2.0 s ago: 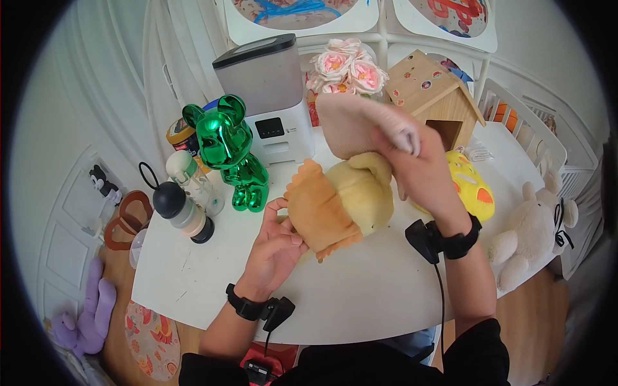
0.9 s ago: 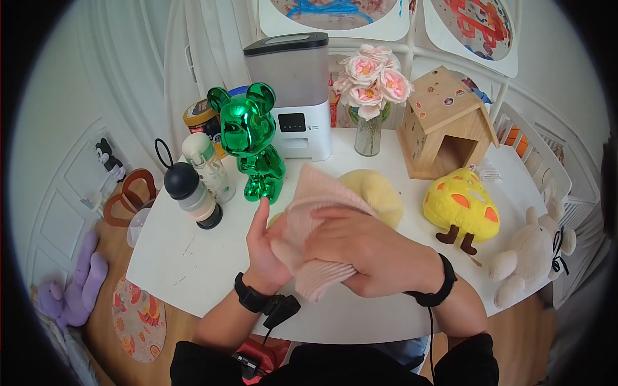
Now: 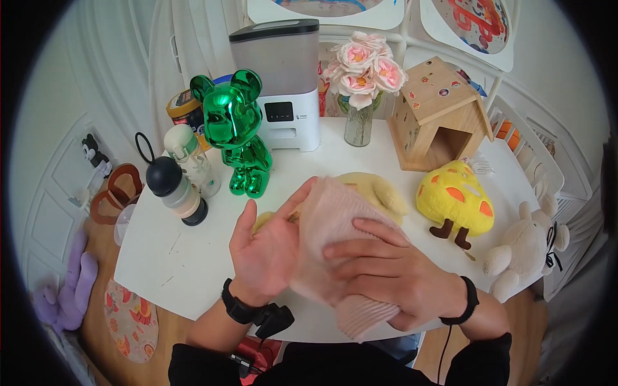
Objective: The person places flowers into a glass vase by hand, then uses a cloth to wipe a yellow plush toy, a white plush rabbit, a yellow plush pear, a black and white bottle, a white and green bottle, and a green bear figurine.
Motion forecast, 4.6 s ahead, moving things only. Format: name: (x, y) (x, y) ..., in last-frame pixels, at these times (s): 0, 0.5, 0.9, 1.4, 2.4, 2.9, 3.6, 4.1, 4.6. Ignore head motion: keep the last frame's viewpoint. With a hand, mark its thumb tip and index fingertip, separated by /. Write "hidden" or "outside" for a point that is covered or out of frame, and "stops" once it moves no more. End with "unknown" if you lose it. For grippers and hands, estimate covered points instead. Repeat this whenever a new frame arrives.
pink ribbed cloth: (333, 246) (338, 205) (389, 282) (298, 249) (365, 251) (431, 224) (383, 203) (385, 219) (341, 249)
yellow plush dog with orange cushion: (367, 198) (351, 207) (338, 213) (359, 217) (317, 203) (356, 224) (307, 281) (336, 232) (310, 218)
left hand: (247, 196)/(316, 180) (262, 208)/(324, 191) (255, 195)/(305, 180) (275, 209)/(298, 197) (259, 196)/(290, 186) (292, 209)/(316, 203) (350, 266)/(352, 199) (339, 245)/(333, 169) (309, 222)/(323, 171)
right hand: (376, 306)/(350, 291) (370, 261)/(346, 215) (405, 325)/(394, 311) (327, 314)/(293, 292) (404, 294)/(388, 268) (439, 236)/(441, 197) (405, 279)/(412, 226) (399, 232)/(393, 197) (366, 287)/(341, 268)

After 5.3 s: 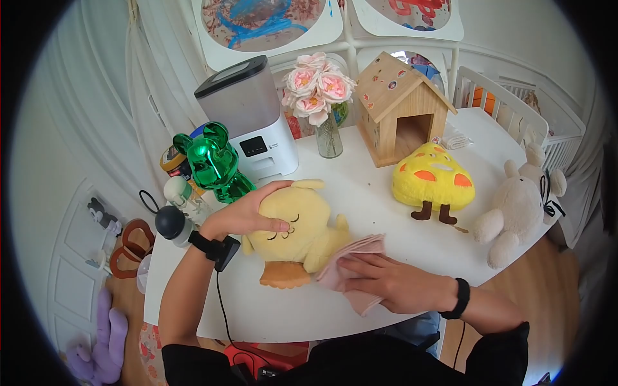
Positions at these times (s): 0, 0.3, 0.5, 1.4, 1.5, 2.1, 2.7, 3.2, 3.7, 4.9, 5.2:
pink ribbed cloth: (354, 270) (402, 260) (410, 267) stops
yellow plush dog with orange cushion: (297, 232) (289, 217) (287, 205) (416, 78) (417, 56) (408, 27) (408, 28) (398, 28) (397, 29) (408, 36) (407, 35)
left hand: (290, 230)/(292, 187) (273, 217)/(270, 167) (266, 218)/(259, 137) (348, 88)/(383, 94) (355, 67)/(385, 68) (409, 47)/(400, 44) (407, 45)/(396, 40) (403, 46)/(393, 49) (402, 48)/(394, 48) (410, 61)/(375, 45) (401, 56)/(369, 43)
right hand: (376, 297)/(346, 287) (417, 295)/(396, 273) (417, 291)/(403, 236) (460, 119)/(426, 101) (462, 89)/(422, 86) (435, 33)/(430, 26) (431, 30)/(422, 30) (428, 27)/(428, 29) (429, 29)/(424, 29) (417, 63)/(436, 42) (423, 65)/(439, 44)

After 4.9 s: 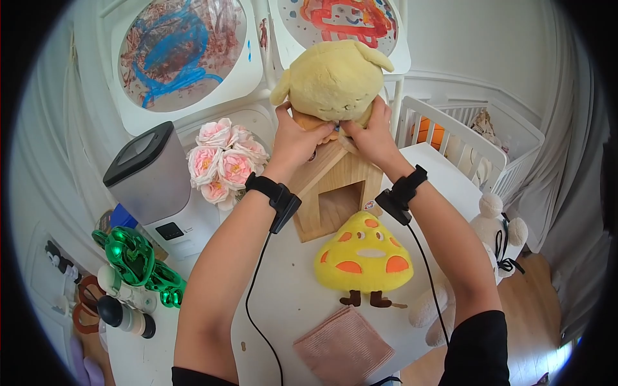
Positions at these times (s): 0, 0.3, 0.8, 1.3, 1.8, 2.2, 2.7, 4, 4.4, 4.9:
pink ribbed cloth: (343, 348) (343, 348) (343, 348) (343, 348) (343, 348) (343, 348) hidden (347, 315) (233, 327) (223, 313)
white plush rabbit with black bow: (492, 241) (492, 241) (492, 241) (492, 241) (465, 282) (466, 280) outside (234, 361) (236, 371) (244, 364)
left hand: (334, 123)/(292, 102) (322, 118)/(284, 101) (272, 122)/(271, 128) (179, 345)/(187, 342) (192, 362)/(196, 342) (195, 340)/(205, 326) outside/(204, 375) (218, 354)/(235, 354) (224, 346)/(246, 340) (243, 358)/(256, 351)
right hand: (344, 122)/(371, 90) (351, 124)/(375, 91) (384, 132)/(390, 101) (368, 284)/(381, 233) (464, 249)/(483, 236) (481, 264)/(489, 243) (399, 379)/(339, 368) (344, 346)/(340, 326) (252, 365)/(201, 354) (243, 345)/(197, 335)

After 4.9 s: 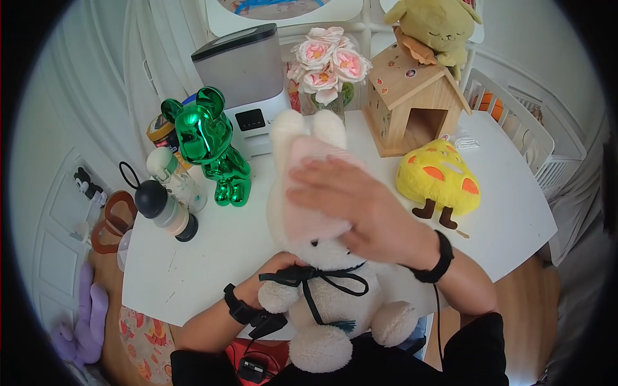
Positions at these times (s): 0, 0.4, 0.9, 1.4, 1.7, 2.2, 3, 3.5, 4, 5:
pink ribbed cloth: (317, 188) (351, 275) (332, 240) (411, 251) (310, 229) (354, 305) (389, 267) (380, 292) (288, 208) (375, 99)
white plush rabbit with black bow: (323, 256) (318, 235) (308, 245) (295, 222) (256, 203) (286, 218) (286, 216) hidden hidden (305, 278)
left hand: (314, 256)/(328, 252) (295, 258)/(308, 259) (300, 251)/(315, 242) (274, 241)/(287, 234) (266, 226)/(279, 215) (269, 221)/(278, 207) (265, 222)/(276, 209) unknown
right hand: (344, 218)/(300, 189) (372, 309)/(336, 301) (367, 288)/(309, 284) (422, 294)/(434, 262) (326, 279)/(274, 250) (366, 329)/(364, 315) (389, 309)/(382, 283) (400, 322)/(382, 311) (307, 264)/(259, 216) (372, 211)/(350, 132)

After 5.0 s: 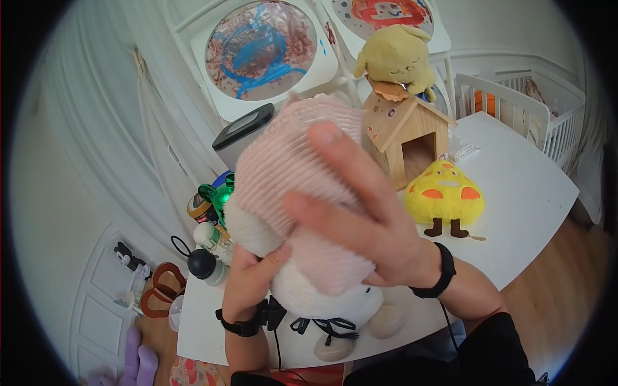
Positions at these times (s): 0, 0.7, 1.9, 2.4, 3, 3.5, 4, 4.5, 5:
pink ribbed cloth: (304, 183) (298, 203) (348, 191) (326, 188) (328, 197) (371, 251) (326, 232) (395, 252) (379, 250)
white plush rabbit with black bow: (319, 294) (332, 293) (330, 260) (322, 251) (323, 252) (316, 248) (291, 247) (314, 247) (316, 241)
left hand: (289, 251)/(280, 213) (318, 243)/(309, 207) (299, 233)/(296, 225) (305, 240)/(284, 206) (298, 228)/(285, 207) (298, 219)/(283, 205) (297, 219)/(283, 202) stops
right hand: (324, 237)/(287, 206) (329, 243)/(292, 214) (333, 173)/(332, 201) (321, 204)/(312, 202) (320, 211)/(307, 206) (390, 281)/(362, 256) (358, 277)/(322, 246) (430, 268)/(406, 251) (398, 268)/(377, 251)

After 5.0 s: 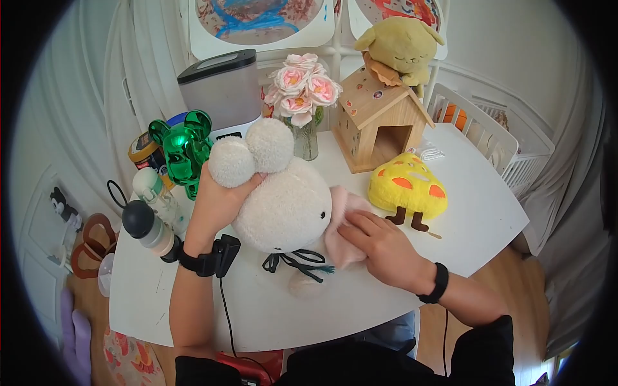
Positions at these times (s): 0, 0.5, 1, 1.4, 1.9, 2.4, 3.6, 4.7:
pink ribbed cloth: (348, 229) (332, 191) (343, 169) (384, 124) (368, 248) (309, 228) (343, 214) (355, 300)
white plush rabbit with black bow: (285, 207) (296, 243) (308, 220) (295, 250) (284, 213) (262, 188) (307, 238) (292, 233)
left hand: (264, 175)/(249, 155) (292, 221)/(289, 183) (320, 233)/(294, 170) (296, 222)/(264, 158) (249, 184)/(240, 144) (264, 203)/(255, 160) (266, 216)/(263, 153) (262, 188)/(257, 157)
right hand: (366, 250)/(346, 229) (379, 212)/(344, 161) (350, 226)/(333, 173) (372, 190)/(383, 103) (393, 260)/(368, 229) (329, 276)/(293, 248) (360, 244)/(348, 201) (376, 337)/(352, 321)

